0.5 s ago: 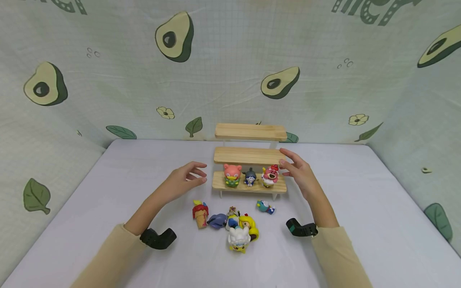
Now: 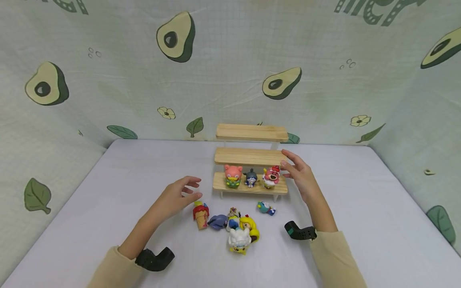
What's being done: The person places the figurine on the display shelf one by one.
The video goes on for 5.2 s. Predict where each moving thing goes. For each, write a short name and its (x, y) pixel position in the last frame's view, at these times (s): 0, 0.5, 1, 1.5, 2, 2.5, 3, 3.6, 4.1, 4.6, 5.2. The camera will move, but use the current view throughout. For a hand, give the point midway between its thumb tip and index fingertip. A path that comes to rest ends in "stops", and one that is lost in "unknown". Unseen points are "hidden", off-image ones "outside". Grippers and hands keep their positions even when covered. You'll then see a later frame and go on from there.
green alien figurine in red on a cone: (201, 214) (201, 214) (201, 214) (200, 214) (198, 213) (194, 199) (191, 167) (211, 147) (236, 140) (259, 143) (270, 148)
left hand: (201, 189) (199, 204) (200, 216) (201, 220) (201, 216) (197, 202) (194, 168) (216, 146) (241, 139) (266, 142) (276, 148)

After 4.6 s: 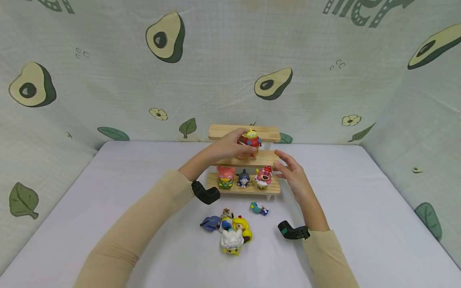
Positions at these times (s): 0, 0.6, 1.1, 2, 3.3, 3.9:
green alien figurine in red on a cone: (251, 143) (262, 148) stops
left hand: (257, 143) (268, 149) (268, 150) (268, 150) (262, 149) (245, 169)

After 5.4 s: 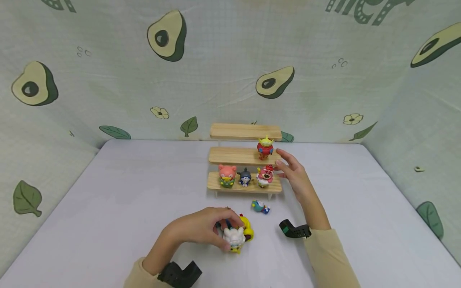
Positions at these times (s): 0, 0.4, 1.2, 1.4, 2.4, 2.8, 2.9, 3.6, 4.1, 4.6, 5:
Pikachu figurine with white hood: (234, 239) (234, 239) (234, 239) (234, 239) (232, 200) (221, 182) (219, 180) (226, 147) (240, 145) (245, 147) (247, 149)
left hand: (237, 243) (237, 245) (236, 245) (237, 244) (233, 199) (218, 181) (217, 178) (226, 143) (242, 141) (247, 143) (249, 145)

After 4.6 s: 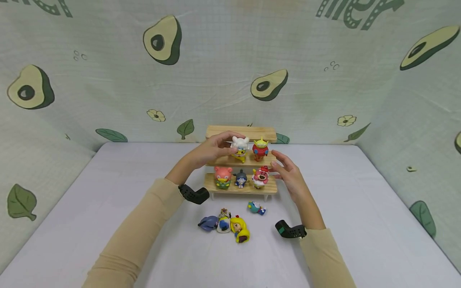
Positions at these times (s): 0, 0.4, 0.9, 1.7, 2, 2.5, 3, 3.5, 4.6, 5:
left hand: (242, 144) (244, 147) (244, 146) (244, 144) (243, 145) (242, 144) (242, 144) (242, 144) (228, 150) (217, 156)

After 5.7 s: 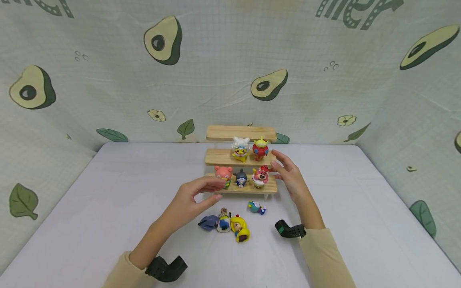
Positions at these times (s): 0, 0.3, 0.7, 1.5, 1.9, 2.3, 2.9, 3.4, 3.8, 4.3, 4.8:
yellow-haired girl figurine with red bow: (240, 229) (240, 229) (240, 229) (240, 228) (240, 228) (240, 228) (238, 224) (238, 218) (234, 208) (221, 182) (217, 155)
left hand: (224, 193) (233, 212) (241, 222) (242, 228) (243, 228) (244, 228) (240, 224) (240, 216) (235, 207) (219, 180) (215, 152)

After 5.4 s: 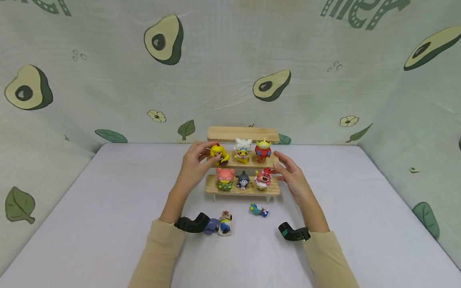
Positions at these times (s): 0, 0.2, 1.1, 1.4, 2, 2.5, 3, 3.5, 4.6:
left hand: (219, 150) (219, 150) (222, 152) (223, 151) (223, 151) (223, 151) (221, 151) (220, 151) (232, 165)

